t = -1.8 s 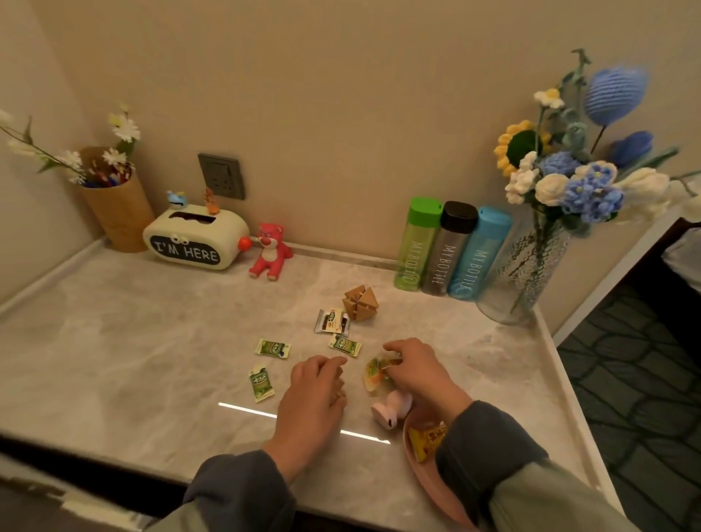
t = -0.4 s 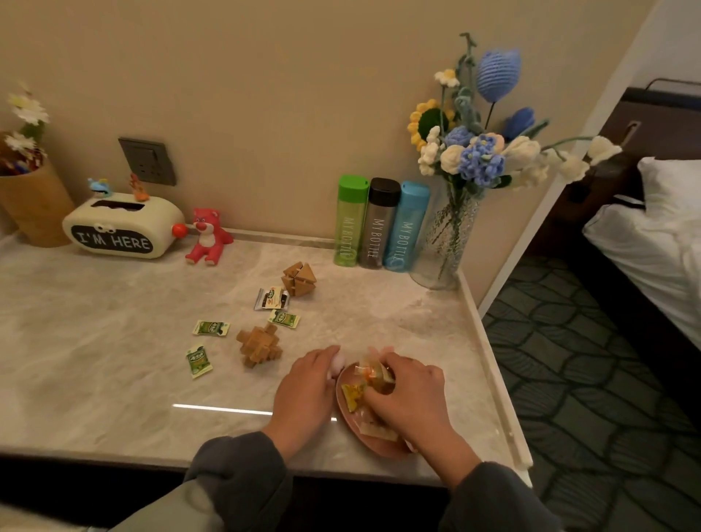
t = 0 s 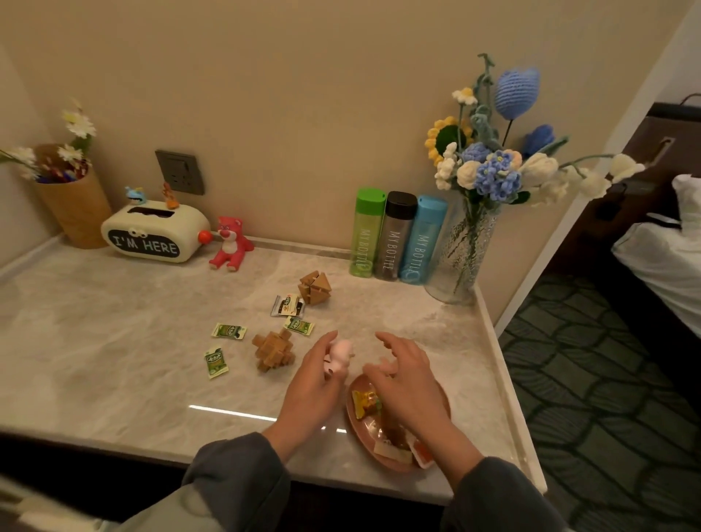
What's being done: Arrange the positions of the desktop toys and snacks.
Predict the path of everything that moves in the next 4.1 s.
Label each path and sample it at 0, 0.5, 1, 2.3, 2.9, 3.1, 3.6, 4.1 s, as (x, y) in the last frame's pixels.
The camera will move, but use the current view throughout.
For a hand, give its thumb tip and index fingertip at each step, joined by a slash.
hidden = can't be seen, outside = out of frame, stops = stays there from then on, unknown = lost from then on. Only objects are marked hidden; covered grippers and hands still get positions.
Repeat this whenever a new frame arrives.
small pink figurine: (338, 355) (285, 298) (253, 262) (259, 246) stops
green and cream candy packet: (229, 331) (229, 331) (229, 331) (229, 331) (237, 328) (239, 329) (260, 307) (287, 313)
left hand: (348, 361)/(337, 328) (284, 298)/(280, 273) (239, 265)/(244, 237) (241, 262)/(253, 244) (241, 333)/(250, 316) (244, 333)/(248, 318) (257, 298)/(267, 296) (278, 294)/(290, 289)
right hand: (364, 363)/(371, 330) (281, 291)/(284, 283) (238, 255)/(244, 241) (249, 242)/(260, 230) (280, 304)/(282, 281) (285, 310)/(284, 292) (285, 294)/(282, 291) (310, 317)/(306, 300)

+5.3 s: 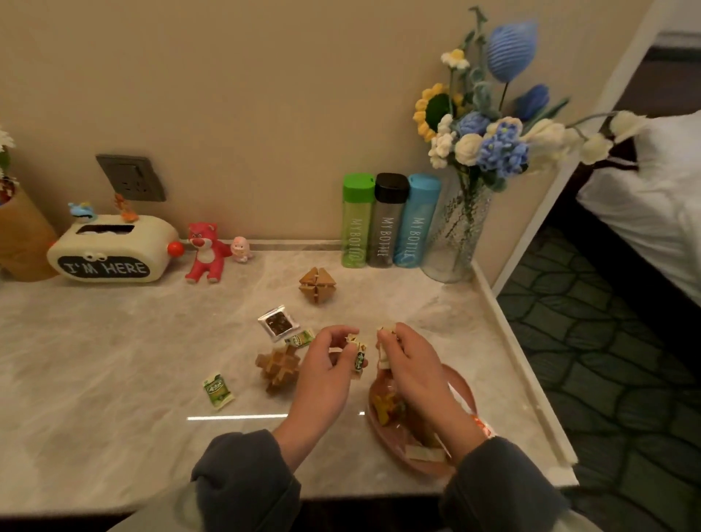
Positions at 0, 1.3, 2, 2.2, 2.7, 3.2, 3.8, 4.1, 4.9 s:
green and cream candy packet: (358, 355) (400, 422) stops
green and cream candy packet: (218, 390) (218, 390) (230, 389) (222, 377) (317, 335) (400, 378) hidden hidden hidden
green and cream candy packet: (299, 339) (299, 339) (301, 340) (305, 340) (361, 313) (444, 374) hidden hidden hidden
green and cream candy packet: (384, 348) hidden hidden hidden (429, 437) stops
left hand: (353, 340)/(359, 329) (274, 350)/(274, 340) (234, 385)/(237, 363) (228, 375)/(237, 358) (318, 330)/(326, 315) (410, 383)/(407, 367) (389, 371)/(394, 358) (311, 327)/(318, 313) (282, 331)/(278, 306)
right hand: (380, 327)/(379, 348) (319, 334)/(307, 306) (296, 345)/(293, 333) (297, 345)/(298, 338) (353, 309)/(351, 319) (444, 369)/(440, 367) (415, 356)/(409, 347) (348, 322)/(343, 312) (290, 322)/(294, 310)

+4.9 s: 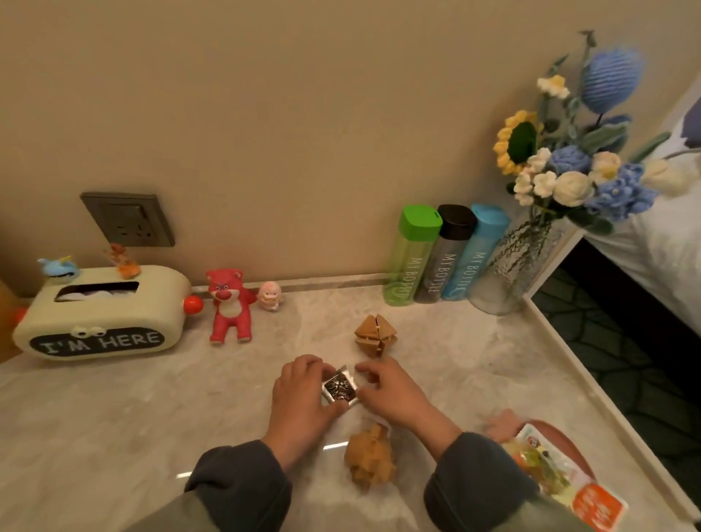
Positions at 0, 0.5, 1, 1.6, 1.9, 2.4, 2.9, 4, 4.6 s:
pink snack plate: (544, 463) (544, 463) (544, 463) (544, 463) (540, 481) (519, 423) (479, 357) (481, 338) (478, 337)
silver packet with dark snack: (340, 387) (385, 353) (532, 424) (521, 443) (501, 328) stops
left hand: (351, 400)/(337, 367) (387, 368)/(396, 332) (535, 445)/(537, 399) (529, 476)/(483, 425) (538, 484)/(464, 441) (532, 427)/(460, 382) (490, 357)/(428, 322) (480, 335)/(447, 309) (423, 469)/(401, 424)
right hand: (357, 387)/(352, 368) (402, 353)/(401, 348) (557, 420)/(554, 409) (562, 452)/(572, 450) (564, 451)/(562, 420) (549, 410)/(541, 382) (507, 350)/(497, 323) (517, 343)/(523, 310) (445, 464)/(436, 415)

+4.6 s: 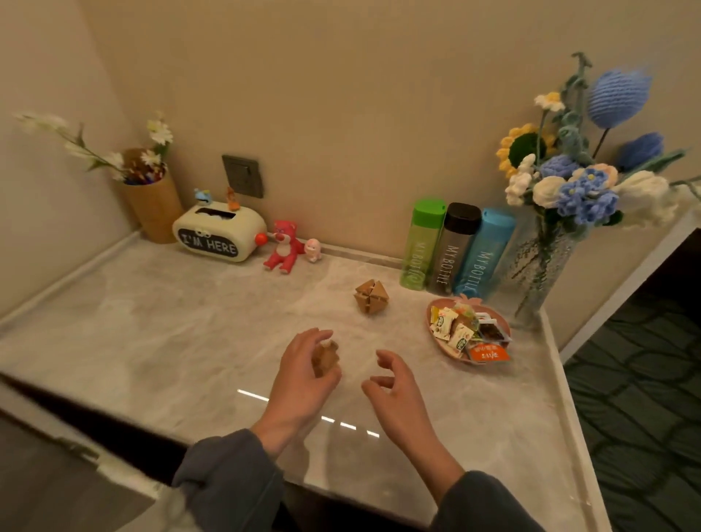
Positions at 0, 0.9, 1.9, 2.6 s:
wooden burr puzzle: (325, 356) (324, 299) (347, 256) (343, 251)
wooden triangular-faced puzzle: (371, 296) (370, 295) (377, 264) (377, 262)
left hand: (340, 369)/(335, 331) (334, 309)/(326, 281) (353, 262)/(346, 240) (351, 256)/(342, 231)
right hand: (362, 380)/(373, 347) (356, 304)/(379, 273) (365, 263)/(381, 246) (363, 258)/(384, 241)

